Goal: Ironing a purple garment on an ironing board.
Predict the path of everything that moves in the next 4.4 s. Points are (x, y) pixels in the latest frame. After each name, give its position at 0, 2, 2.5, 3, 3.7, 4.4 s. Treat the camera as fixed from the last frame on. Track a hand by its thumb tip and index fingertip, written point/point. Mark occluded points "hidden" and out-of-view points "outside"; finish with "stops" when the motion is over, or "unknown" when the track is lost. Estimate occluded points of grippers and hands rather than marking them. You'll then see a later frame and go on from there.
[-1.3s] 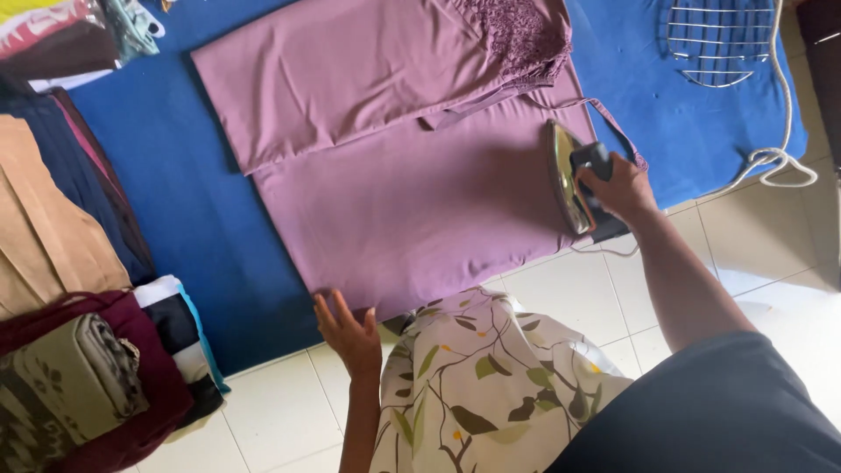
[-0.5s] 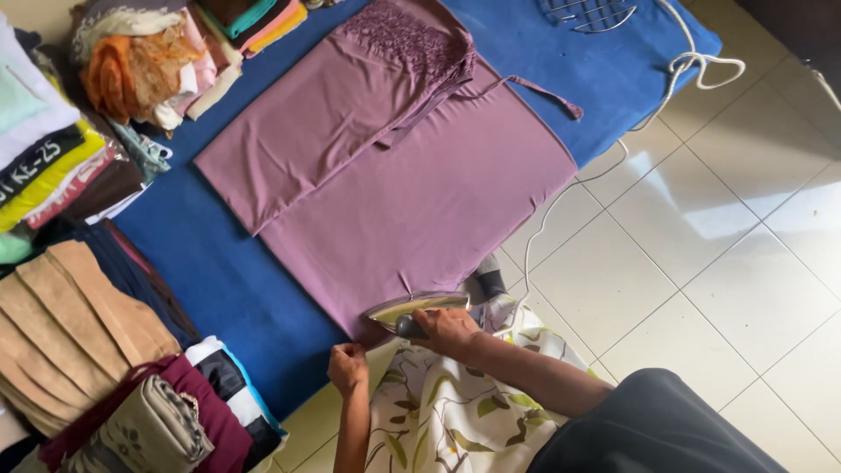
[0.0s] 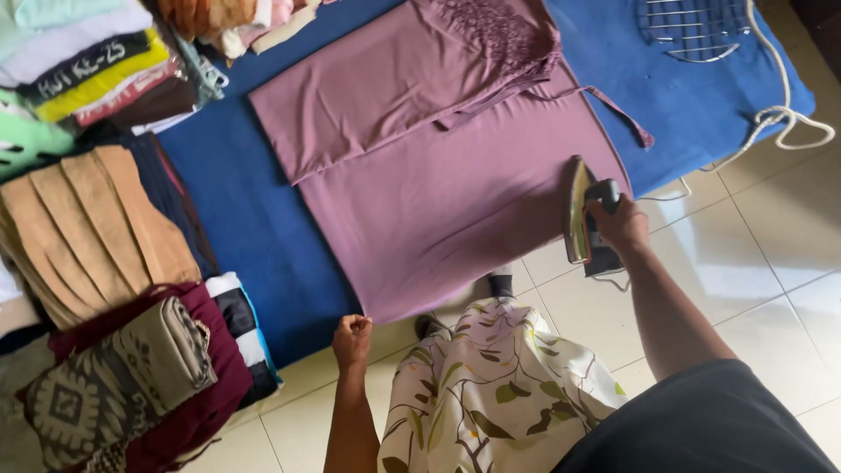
purple garment with lace trim: (440, 138) (430, 167) (430, 167) (444, 182) (441, 167) (437, 160)
electric clothes iron: (593, 219) (752, 42) (741, 43) stops
left hand: (369, 317)/(360, 319) (349, 326)/(348, 328) (360, 295)/(341, 295) (356, 291)/(341, 286) (288, 114)/(270, 80) (277, 111)/(262, 99)
right hand: (585, 203)/(601, 206) (753, 15)/(765, 30) (721, 51)/(724, 48) (625, 177)/(626, 180) (514, 3)/outside (509, 11)/outside

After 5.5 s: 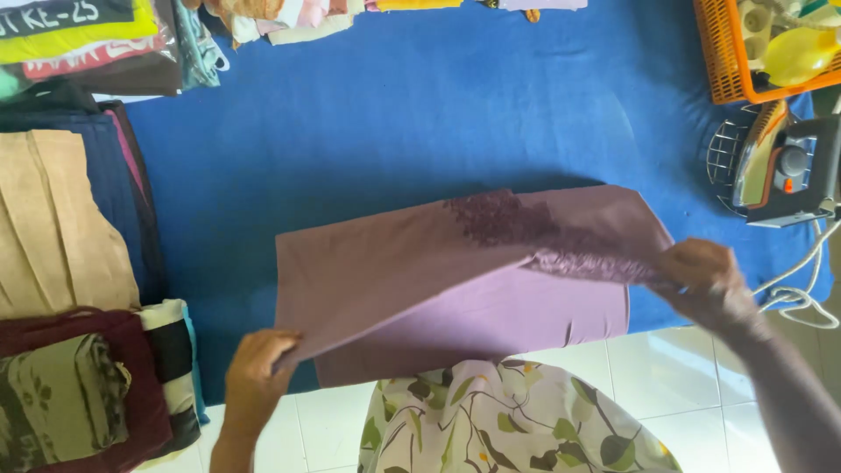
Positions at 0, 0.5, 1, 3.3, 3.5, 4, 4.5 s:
purple garment with lace trim: (467, 282) (465, 277) (468, 272) (456, 193) (474, 155) (476, 177) (448, 209)
left hand: (295, 352)/(294, 339) (307, 342)/(307, 315) (315, 239)/(302, 227) (165, 138)/(164, 136) (260, 31)/(259, 25) (265, 113)/(264, 111) (348, 355)/(349, 353)
right hand: (642, 281)/(654, 266) (647, 269)/(640, 254) (611, 184)/(613, 177) unknown

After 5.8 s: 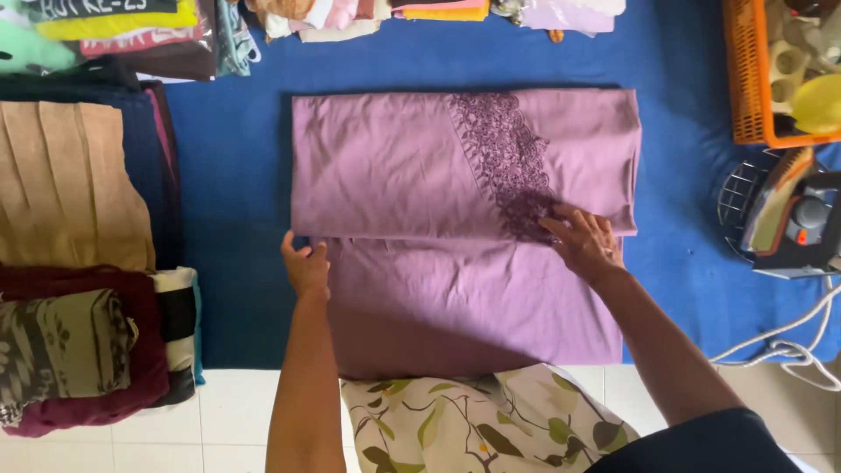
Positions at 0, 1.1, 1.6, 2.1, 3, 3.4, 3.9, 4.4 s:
purple garment with lace trim: (467, 230) (478, 235) (491, 235) (476, 227) (452, 228) stops
electric clothes iron: (795, 214) (795, 214) (762, 223) (727, 232) (337, 198) (323, 148) (331, 229) (352, 172)
left hand: (325, 244)/(293, 233) (314, 238)/(305, 239) (312, 240)/(313, 242) (328, 242)/(330, 243) (345, 241)/(351, 248) (348, 246)/(352, 252) (320, 247)/(318, 241) (328, 247)/(316, 239)

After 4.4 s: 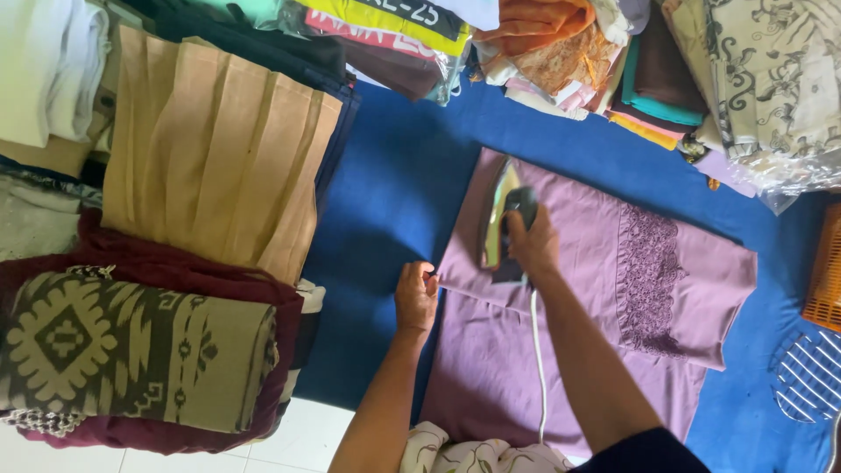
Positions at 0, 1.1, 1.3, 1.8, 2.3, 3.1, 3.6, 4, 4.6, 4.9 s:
electric clothes iron: (507, 223) (560, 232) (576, 208) (589, 316) (588, 227) (651, 237) (648, 298) (639, 281) (625, 277) (664, 317)
left hand: (435, 278)/(429, 266) (478, 261)/(472, 226) (474, 259)/(469, 224) (474, 256)/(469, 222) (467, 255)/(463, 222) (467, 251)/(463, 218) (461, 246)/(459, 213) (521, 272)/(518, 238) stops
right hand: (510, 212)/(526, 211) (559, 231)/(575, 223) (577, 202)/(592, 199) (588, 318)/(600, 317) (588, 230)/(606, 222) (658, 233)/(663, 234) (648, 295)/(664, 296) (650, 279)/(665, 271) (628, 290)/(646, 281) (665, 317)/(680, 318)

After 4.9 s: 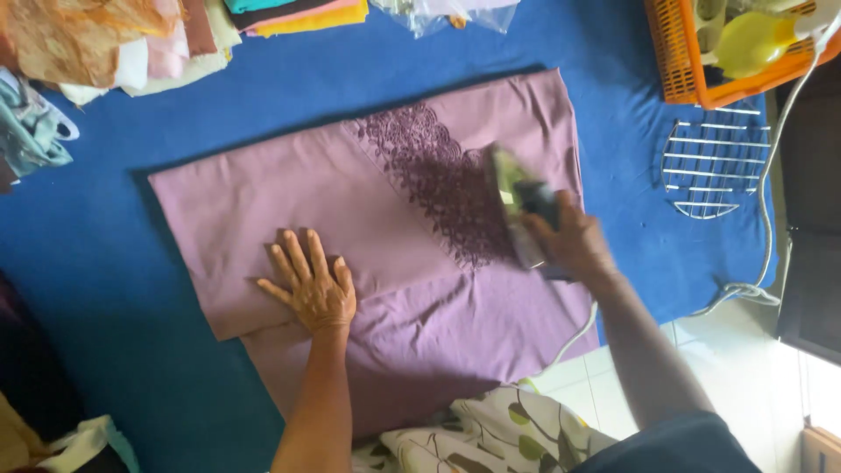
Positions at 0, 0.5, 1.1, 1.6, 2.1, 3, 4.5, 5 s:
purple garment with lace trim: (388, 256) (388, 256) (419, 248) (418, 261) (416, 276) (423, 292) (421, 308) (422, 290)
electric clothes iron: (528, 213) (540, 326) (557, 289) (513, 319) (464, 325) (447, 350) (366, 361) (332, 460)
left hand: (340, 254)/(309, 226) (464, 277)/(464, 229) (456, 241)/(455, 227) (449, 243)/(448, 226) (457, 266)/(458, 249) (296, 359)/(285, 364) (338, 463)/(341, 463) (338, 445)/(343, 445)
right hand: (526, 215)/(550, 202) (549, 346)/(545, 327) (551, 304)/(562, 274) (519, 340)/(508, 318) (454, 349)/(458, 320) (436, 354)/(453, 338) (361, 376)/(368, 345) outside/(337, 450)

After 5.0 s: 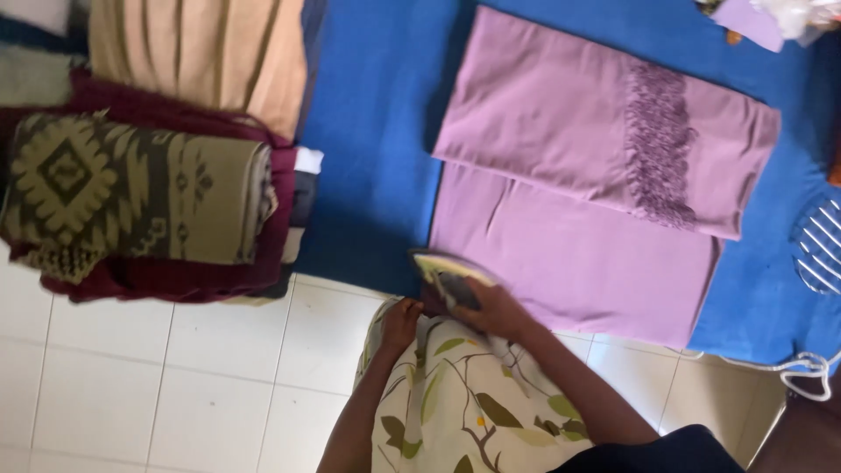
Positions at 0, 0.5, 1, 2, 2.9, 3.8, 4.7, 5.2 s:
purple garment with lace trim: (591, 191) (576, 180) (578, 194) stops
electric clothes iron: (460, 286) (603, 319) (582, 308) (653, 321) (524, 287) (518, 228) (621, 137) (686, 75)
left hand: (422, 303)/(419, 308) (401, 298)/(395, 300) (391, 317)/(369, 309) (415, 318)/(419, 295) (410, 307)/(409, 280) (436, 237)/(433, 218) (539, 141)/(529, 97) (534, 140)/(529, 99)
right hand: (458, 308)/(462, 283) (597, 322)/(613, 314) (583, 322)/(587, 312) (649, 323)/(657, 314) (523, 291)/(535, 269) (518, 227)/(525, 210) (619, 134)/(639, 124) (687, 78)/(714, 68)

